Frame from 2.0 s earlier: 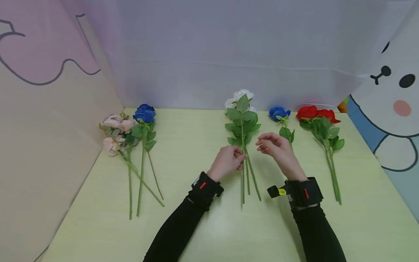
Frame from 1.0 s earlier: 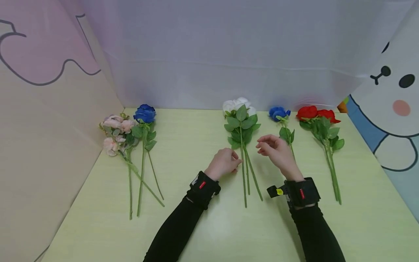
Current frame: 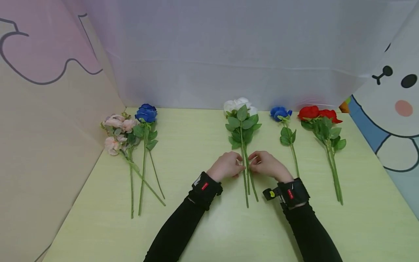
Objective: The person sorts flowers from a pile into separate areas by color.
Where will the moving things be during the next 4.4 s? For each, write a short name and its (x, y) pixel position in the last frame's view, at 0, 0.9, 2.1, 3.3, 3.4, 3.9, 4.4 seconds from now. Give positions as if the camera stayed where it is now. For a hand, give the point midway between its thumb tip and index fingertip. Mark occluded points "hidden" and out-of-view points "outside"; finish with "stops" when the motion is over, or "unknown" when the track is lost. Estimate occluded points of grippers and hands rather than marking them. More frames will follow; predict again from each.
left hand: (243, 164) (240, 159) (216, 152) (150, 143) (148, 144) (143, 150) (144, 155)
right hand: (248, 163) (249, 158) (242, 145) (201, 148) (199, 150) (194, 154) (192, 155)

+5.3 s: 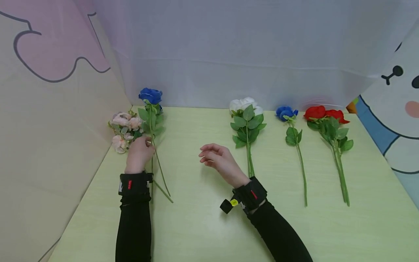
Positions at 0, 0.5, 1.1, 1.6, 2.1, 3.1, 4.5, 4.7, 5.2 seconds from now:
large blue rose: (152, 127) (155, 120) (177, 117) (189, 116) (196, 119) (202, 122) (252, 120) (266, 119) (293, 126)
left hand: (151, 143) (159, 135) (180, 134) (194, 134) (201, 136) (205, 136) (221, 140) (225, 141) (225, 142)
right hand: (201, 151) (205, 149) (210, 148) (204, 156) (199, 161) (200, 165) (245, 156) (259, 155) (284, 158)

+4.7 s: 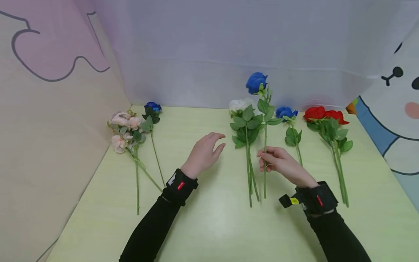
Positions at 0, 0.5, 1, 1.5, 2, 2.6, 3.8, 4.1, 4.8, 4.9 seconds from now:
large blue rose: (266, 120) (293, 126) (296, 135) (298, 138) (299, 138) (290, 137) stops
left hand: (224, 141) (224, 142) (225, 144) (225, 146) (224, 146) (225, 148) (221, 148) (215, 148) (196, 147) (192, 148)
right hand: (258, 156) (283, 158) (290, 165) (294, 167) (299, 162) (292, 162) (291, 155) (288, 150) (256, 145) (250, 145)

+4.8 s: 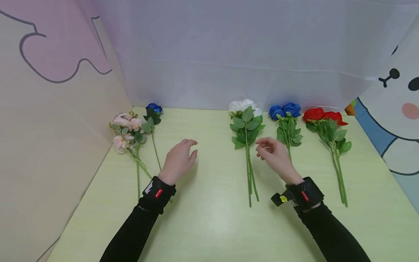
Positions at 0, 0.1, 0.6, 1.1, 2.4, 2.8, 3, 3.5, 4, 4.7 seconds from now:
pale pink flower sprig: (130, 151) (130, 151) (130, 151) (130, 151) (129, 151) (130, 147) (130, 147) (132, 147) (131, 143) (145, 128)
left hand: (196, 147) (192, 148) (169, 150) (146, 156) (146, 160) (146, 156) (143, 154) (147, 155) (147, 154) (160, 146)
right hand: (255, 145) (250, 145) (223, 145) (203, 150) (190, 160) (191, 160) (191, 160) (195, 159) (203, 153) (226, 146)

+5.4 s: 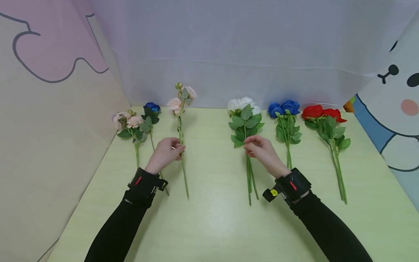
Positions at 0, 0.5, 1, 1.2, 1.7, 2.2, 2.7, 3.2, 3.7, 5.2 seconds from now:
pale pink flower sprig: (181, 125) (196, 131) (198, 133) (197, 133) (197, 133) (196, 135) (193, 135) stops
left hand: (185, 146) (194, 150) (196, 153) (196, 151) (196, 151) (194, 153) (191, 154) (190, 153) (185, 148) (134, 157)
right hand: (245, 143) (248, 148) (249, 156) (247, 159) (247, 163) (248, 165) (245, 166) (243, 167) (243, 154) (195, 153)

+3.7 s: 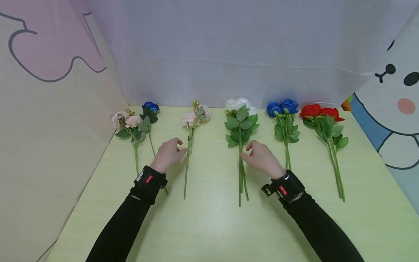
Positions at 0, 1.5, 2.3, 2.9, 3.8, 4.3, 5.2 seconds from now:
leafy pink flower sprig: (134, 140) (134, 140) (134, 140) (134, 140) (135, 141) (131, 136) (153, 122)
left hand: (184, 147) (133, 156) (136, 166) (135, 162) (141, 165) (137, 160) (158, 149)
right hand: (242, 153) (194, 152) (183, 158) (186, 158) (188, 159) (192, 157) (214, 148)

